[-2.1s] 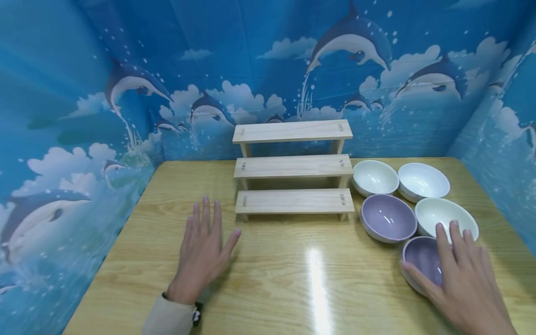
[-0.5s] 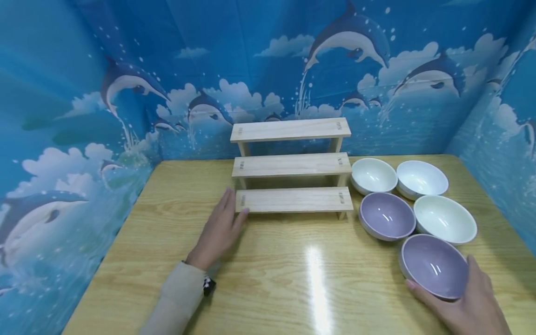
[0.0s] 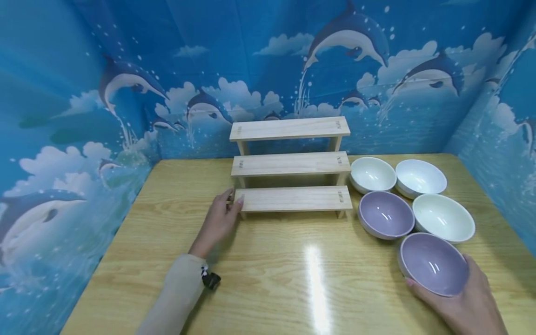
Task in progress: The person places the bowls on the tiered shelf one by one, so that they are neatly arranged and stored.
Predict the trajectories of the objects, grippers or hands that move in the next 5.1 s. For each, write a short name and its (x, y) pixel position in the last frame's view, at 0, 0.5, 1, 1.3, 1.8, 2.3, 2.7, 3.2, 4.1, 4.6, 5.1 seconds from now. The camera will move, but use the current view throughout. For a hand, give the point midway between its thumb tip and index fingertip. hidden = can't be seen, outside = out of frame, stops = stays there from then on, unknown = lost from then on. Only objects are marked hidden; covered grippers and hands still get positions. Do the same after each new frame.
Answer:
purple ceramic bowl: (433, 265) (434, 265) (438, 268) (433, 265) (411, 261) (374, 246) (340, 240) (301, 231) (272, 171) (264, 141) (264, 123)
right hand: (431, 267) (436, 267) (441, 270) (435, 269) (405, 262) (373, 249) (340, 243) (307, 232) (275, 175) (267, 144) (267, 124)

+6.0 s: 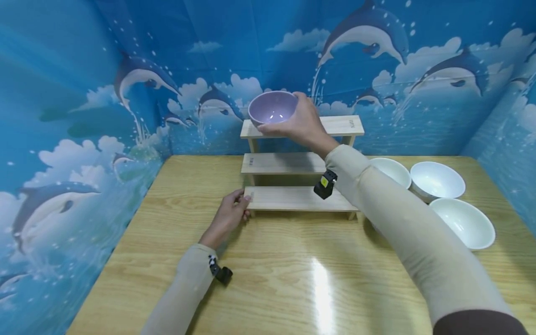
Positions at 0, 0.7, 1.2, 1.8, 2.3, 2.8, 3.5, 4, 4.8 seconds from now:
right hand: (274, 110) (269, 110) (271, 110) (275, 114) (284, 128) (295, 150) (319, 180) (356, 180) (426, 186)

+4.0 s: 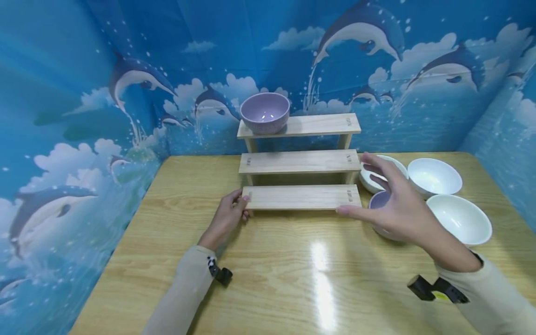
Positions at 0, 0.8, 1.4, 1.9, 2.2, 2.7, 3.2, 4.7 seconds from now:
right hand: (352, 179) (422, 184) (454, 198) (474, 204) (478, 209) (463, 221) (456, 221) (455, 219)

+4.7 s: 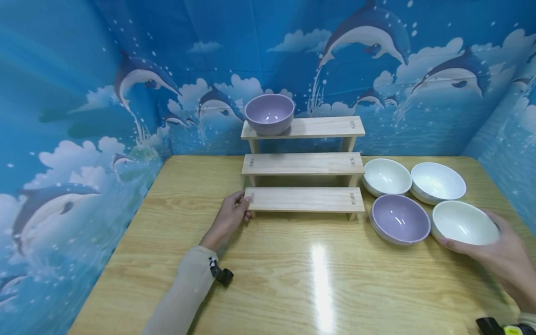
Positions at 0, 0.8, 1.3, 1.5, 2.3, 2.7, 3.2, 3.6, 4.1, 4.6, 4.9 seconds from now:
large white ceramic bowl: (465, 226) (479, 221) (467, 210) (456, 206) (426, 189) (411, 181) (391, 168) (373, 157) (352, 143) (341, 131) (336, 125)
right hand: (459, 224) (486, 218) (467, 208) (455, 203) (426, 187) (411, 179) (393, 165) (375, 152) (353, 140) (341, 127) (337, 120)

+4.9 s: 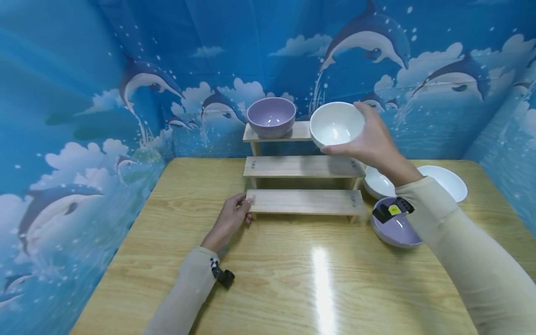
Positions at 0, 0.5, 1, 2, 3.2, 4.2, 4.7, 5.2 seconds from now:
large white ceramic bowl: (337, 128) (336, 120) (335, 116) stops
right hand: (338, 123) (337, 115) (337, 111) (339, 106) unknown

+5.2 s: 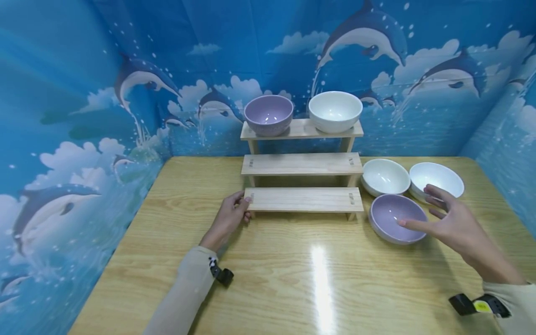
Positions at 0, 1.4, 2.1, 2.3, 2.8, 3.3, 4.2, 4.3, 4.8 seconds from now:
purple ceramic bowl: (399, 219) (399, 218) (402, 219) (403, 220) (405, 219) (398, 219) (355, 207) (347, 206) (319, 198)
right hand: (415, 200) (401, 216) (403, 220) (405, 221) (407, 220) (399, 220) (357, 207) (350, 206) (322, 199)

